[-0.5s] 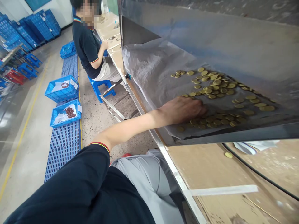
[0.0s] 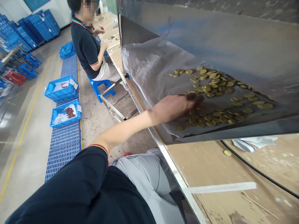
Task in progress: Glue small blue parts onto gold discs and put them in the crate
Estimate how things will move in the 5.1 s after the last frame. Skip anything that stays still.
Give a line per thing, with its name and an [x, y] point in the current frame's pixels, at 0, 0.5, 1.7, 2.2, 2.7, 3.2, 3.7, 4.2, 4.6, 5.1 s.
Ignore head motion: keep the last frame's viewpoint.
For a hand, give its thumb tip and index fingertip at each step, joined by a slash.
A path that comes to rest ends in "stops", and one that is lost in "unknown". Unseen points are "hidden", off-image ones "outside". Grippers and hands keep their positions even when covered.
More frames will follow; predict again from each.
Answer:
gold disc: hidden hidden [214, 197] [214, 197] [214, 197] [215, 198] [214, 198] [214, 199] [214, 197] [229, 219]

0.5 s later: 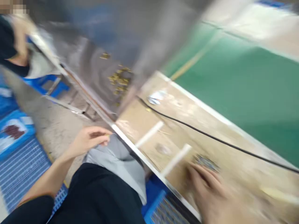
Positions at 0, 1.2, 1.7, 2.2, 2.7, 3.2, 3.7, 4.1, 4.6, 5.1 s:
gold disc: hidden [150, 146] [150, 146] [150, 146] [150, 146] [150, 147] [150, 147] [150, 146] [157, 155] [159, 161]
small blue part: hidden [177, 151] [176, 151] [177, 152] [181, 154] [180, 154] [178, 154] [178, 154] [170, 162] [165, 162]
left hand: [113, 136]/[115, 134] [152, 149]/[154, 144] [151, 150]/[155, 145] [151, 150]/[155, 145] [151, 150]/[155, 145] [151, 150]/[155, 145] [151, 150]/[154, 145] [150, 150]/[155, 145] [159, 160]/[163, 153] [158, 164]/[171, 162]

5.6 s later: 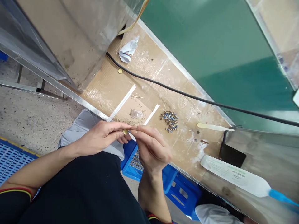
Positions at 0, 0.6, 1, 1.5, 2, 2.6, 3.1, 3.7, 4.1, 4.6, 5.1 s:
gold disc: [125, 132] [126, 133] [126, 134] [126, 135] [123, 132] [126, 131] [129, 130] [131, 133] [129, 135] [134, 135] [163, 164]
small blue part: [129, 131] [128, 133] [128, 134] [128, 134] [124, 134] [128, 133] [126, 132] [127, 133] [130, 141] [132, 137] hidden
left hand: [126, 133]/[136, 130] [127, 134]/[137, 133] [128, 135]/[137, 136] [127, 136]/[136, 137] [123, 136]/[134, 138] [128, 135]/[129, 133] [134, 131]/[128, 133] [136, 134]/[128, 138] [126, 137]/[124, 139] [134, 136]/[129, 137] [146, 157]/[143, 155]
right hand: [136, 134]/[131, 133] [136, 135]/[129, 134] [136, 137]/[129, 135] [137, 140]/[127, 137] [132, 142]/[122, 136] [129, 142]/[129, 140] [136, 133]/[138, 127] [134, 132]/[135, 129] [132, 136]/[133, 135] [139, 139]/[138, 136] [162, 165]/[163, 162]

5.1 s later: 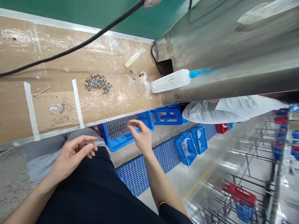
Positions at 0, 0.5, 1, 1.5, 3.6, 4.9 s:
left hand: [93, 142]/[97, 140] [88, 145]/[92, 142] [88, 145]/[91, 142] [83, 145]/[88, 143] [6, 177]/[14, 175] [46, 138]/[49, 130]
right hand: [127, 125]/[127, 123] [133, 127]/[136, 126] [132, 128]/[135, 126] [121, 108]/[121, 109] [100, 105]/[100, 104] [60, 113]/[56, 115]

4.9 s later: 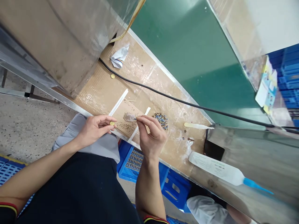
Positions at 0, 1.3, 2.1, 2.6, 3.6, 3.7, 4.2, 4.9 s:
gold disc: [112, 123] [112, 124] [118, 130] [120, 133] [122, 135] [121, 135] [125, 141] [127, 141]
small blue part: [135, 119] [139, 119] [135, 131] [125, 133] [124, 136] [124, 136] [125, 145] [128, 148]
left hand: [115, 127]/[118, 122] [115, 127]/[117, 122] [121, 133]/[124, 127] [122, 136]/[128, 129] [123, 136]/[128, 132] [122, 136]/[129, 132] [121, 141]/[130, 139] [123, 142]/[135, 137]
right hand: [140, 120]/[136, 119] [143, 121]/[139, 118] [139, 133]/[139, 130] [129, 136]/[128, 133] [126, 141]/[126, 139] [126, 142]/[126, 140] [125, 150]/[123, 154] [132, 144]/[134, 143]

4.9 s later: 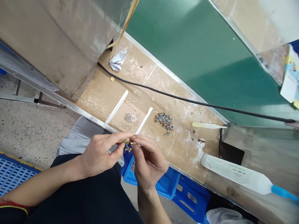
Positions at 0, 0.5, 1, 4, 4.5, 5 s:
gold disc: [127, 141] [129, 140] [149, 161] hidden hidden hidden
small blue part: hidden hidden hidden [157, 133] [140, 121] [135, 120]
left hand: [123, 142]/[134, 136] [127, 143]/[138, 134] [140, 155]/[139, 144] unknown
right hand: [133, 144]/[133, 142] [133, 145]/[135, 142] [151, 163]/[151, 160] [159, 135]/[156, 133] [145, 122]/[142, 121] [141, 121]/[136, 119]

